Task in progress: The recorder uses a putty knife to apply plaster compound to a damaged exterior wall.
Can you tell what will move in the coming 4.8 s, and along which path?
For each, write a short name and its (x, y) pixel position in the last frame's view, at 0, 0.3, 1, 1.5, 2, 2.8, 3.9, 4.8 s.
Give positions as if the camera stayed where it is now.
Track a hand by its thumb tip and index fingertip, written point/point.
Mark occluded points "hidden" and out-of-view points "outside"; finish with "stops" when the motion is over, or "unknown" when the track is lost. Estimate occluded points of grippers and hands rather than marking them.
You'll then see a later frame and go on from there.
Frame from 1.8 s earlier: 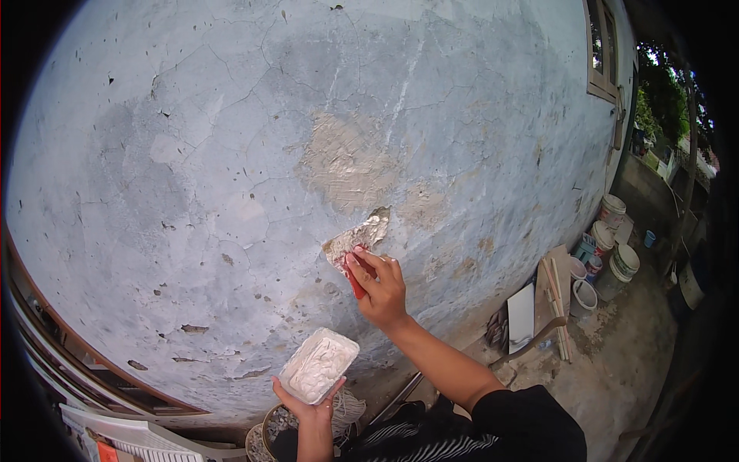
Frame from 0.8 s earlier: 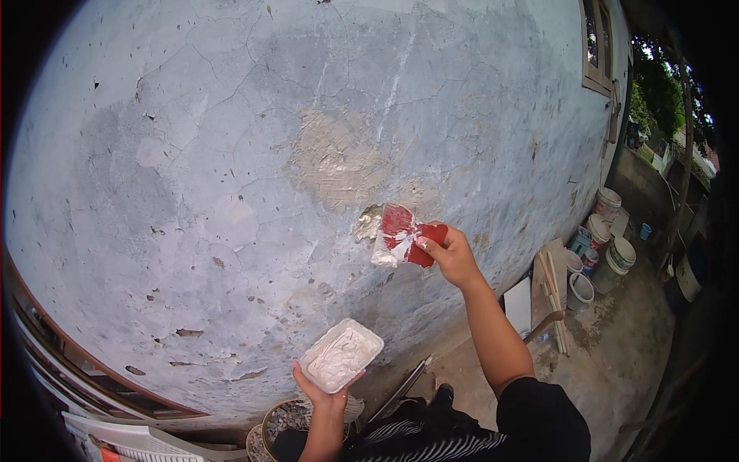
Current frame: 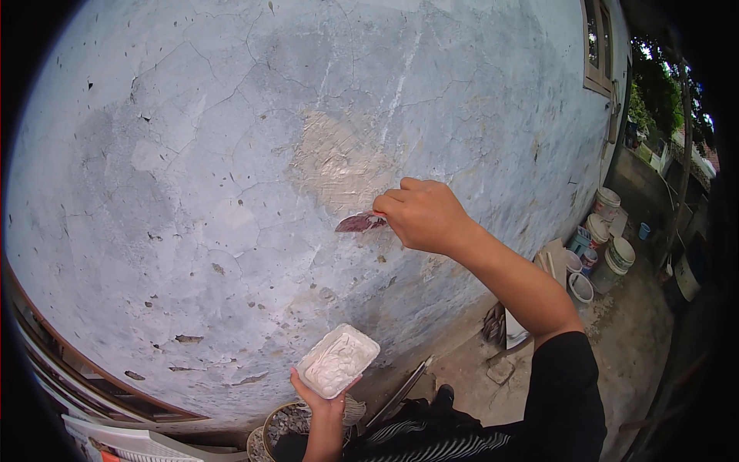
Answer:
red putty knife: (367, 221) (369, 212) (401, 181) (362, 243) (346, 275) (357, 240) (386, 308) (416, 307)
white rectangular tub of plaster: (337, 360) (337, 361) (336, 364) (335, 365) (325, 368) (322, 368) (335, 368) (358, 365)
left hand: (288, 369)/(320, 348) (288, 370)/(319, 349) (287, 372)/(319, 350) (287, 373)/(319, 352) (278, 377)/(310, 355) (276, 379)/(305, 358) (284, 378)/(314, 356) (299, 368)/(334, 349)
right hand: (390, 217)/(385, 213) (393, 207)/(388, 204) (422, 194)/(417, 189) (370, 270)/(358, 254) (356, 300)/(344, 283) (363, 265)/(350, 245) (400, 312)/(393, 305) (429, 308)/(424, 298)

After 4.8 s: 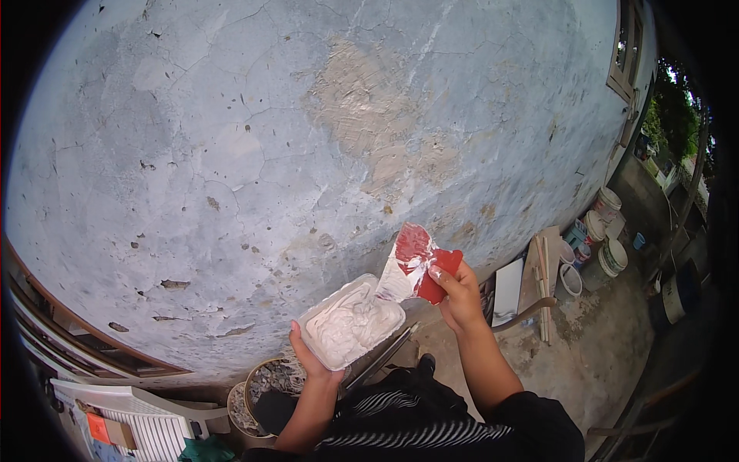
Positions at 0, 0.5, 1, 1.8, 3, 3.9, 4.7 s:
red putty knife: (419, 266) (444, 147) (439, 138) (424, 139) (429, 138) (402, 308) (502, 279)
white rectangular tub of plaster: (351, 322) (346, 325) (342, 322) hidden (337, 323) (368, 336) (437, 330)
right hand: (433, 267)/(428, 257) (457, 153)/(455, 145) (451, 142)/(451, 135) (439, 138)/(436, 133) (444, 136)/(445, 128) (415, 303)/(412, 298) (511, 278)/(508, 273)

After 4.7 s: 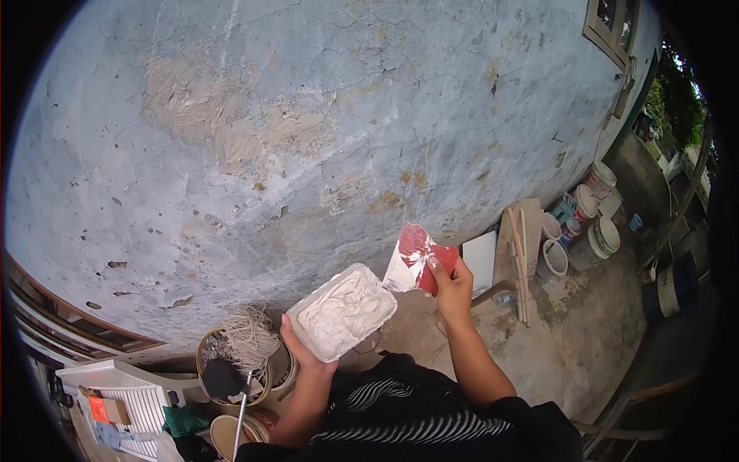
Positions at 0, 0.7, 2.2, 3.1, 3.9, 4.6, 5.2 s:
red putty knife: (419, 260) (390, 315) (415, 266) (399, 298) (389, 297) (318, 323) (305, 233)
white rectangular tub of plaster: (342, 312) (351, 306) hidden (351, 294) (349, 307) (297, 309) (248, 294)
left hand: (279, 316)/(316, 293) (293, 322)/(324, 292) unknown
right hand: (430, 260)/(429, 254) (408, 323)/(391, 320) (415, 246)/(407, 245) (392, 288)/(384, 293) (385, 286)/(371, 286) (340, 318)/(319, 315) (328, 245)/(309, 238)

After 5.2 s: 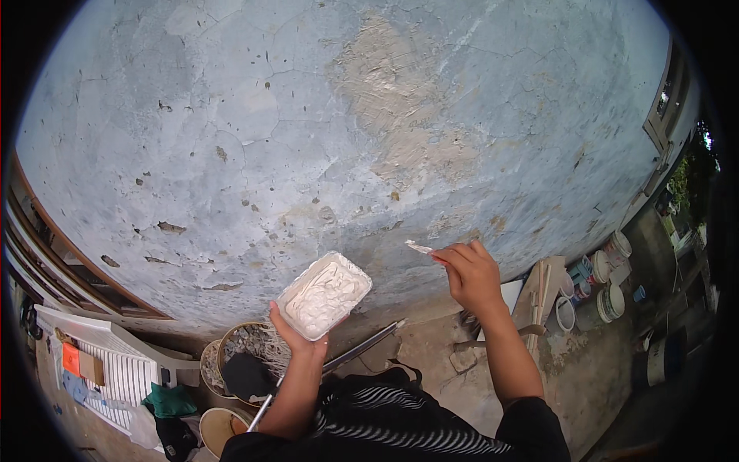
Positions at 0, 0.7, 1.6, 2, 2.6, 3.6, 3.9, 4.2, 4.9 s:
red putty knife: (426, 251) (407, 229) (419, 227) (421, 230) (429, 243) (426, 236) (422, 232) stops
white rectangular tub of plaster: (323, 296) (323, 310) (326, 309) (323, 307) (314, 302) (303, 301) (307, 301) (306, 307) (326, 321)
left hand: (269, 302)/(303, 282) (270, 301)/(308, 291) (276, 300)/(312, 291) (272, 297)/(309, 288) (258, 293)/(294, 282) (247, 293)/(283, 280) (251, 295)/(286, 283) (251, 307)/(283, 291) (276, 336)/(301, 309)
right hand: (444, 267)/(433, 257) (423, 246)/(411, 236) (434, 246)/(426, 234) (434, 247)/(427, 235) (436, 249)/(435, 238) (439, 246)/(436, 236) (435, 244)/(432, 235) (439, 245)/(435, 235) (435, 244)/(429, 234)

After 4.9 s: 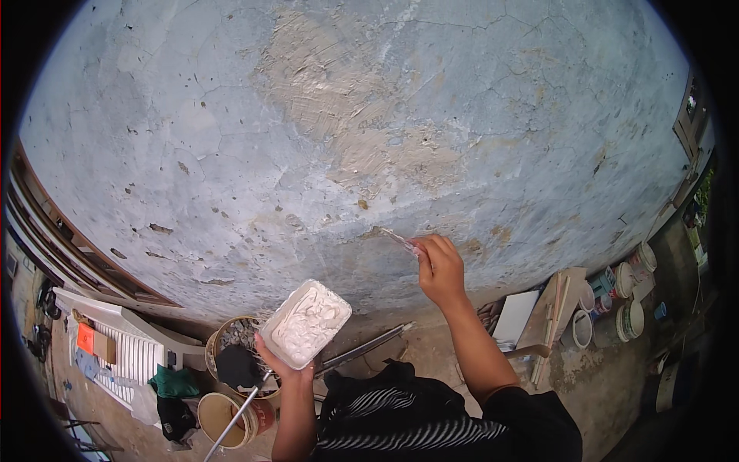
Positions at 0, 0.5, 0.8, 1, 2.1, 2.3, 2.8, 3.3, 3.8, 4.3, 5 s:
red putty knife: (403, 241) (393, 236) (391, 238) (396, 241) (392, 239) (394, 244) (398, 245) (383, 249) (388, 250) (388, 245) (398, 233)
white rectangular tub of plaster: (305, 323) (311, 318) (316, 314) (318, 317) (324, 317) (325, 320) (323, 321) (326, 322) (321, 326) (330, 321) (314, 329)
left hand: (253, 333)/(283, 309) (258, 332)/(284, 306) (260, 328)/(288, 303) (263, 328)/(291, 304) (267, 328)/(298, 304) (266, 331)/(298, 306) (265, 333)/(296, 308) (270, 334)/(302, 310) (267, 339)/(298, 314) (275, 329)/(307, 307) (260, 342)/(286, 316)
right hand: (418, 254)/(411, 243) (412, 247)/(404, 238) (410, 245)/(405, 237) (407, 246)/(402, 239) (406, 247)/(401, 238) (401, 252)/(396, 244) (411, 244)/(409, 238) (399, 250)/(396, 245) (398, 244)/(394, 241) (402, 250)/(396, 243) (415, 240)/(405, 234)

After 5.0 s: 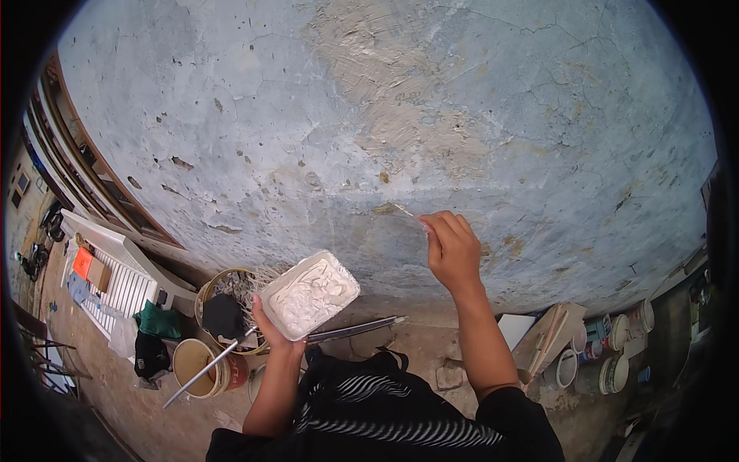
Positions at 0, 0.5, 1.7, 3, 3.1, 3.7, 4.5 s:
red putty knife: (413, 217) (415, 220) (395, 217) (367, 234) (366, 236) (410, 214) (355, 251)
white rectangular tub of plaster: (308, 295) (309, 295) (314, 289) (286, 271) (286, 271) (277, 267) (276, 270)
left hand: (252, 294)/(285, 276) (253, 294)/(286, 276) (258, 287)/(293, 272) (234, 259)/(269, 250) (234, 258)/(269, 249) (229, 250)/(265, 245) (230, 249)/(267, 248)
right hand: (428, 229)/(420, 220) (429, 233)/(422, 223) (408, 228)/(403, 218) (357, 259)/(352, 233) (356, 261)/(351, 235) (424, 229)/(421, 213) (363, 277)/(359, 253)

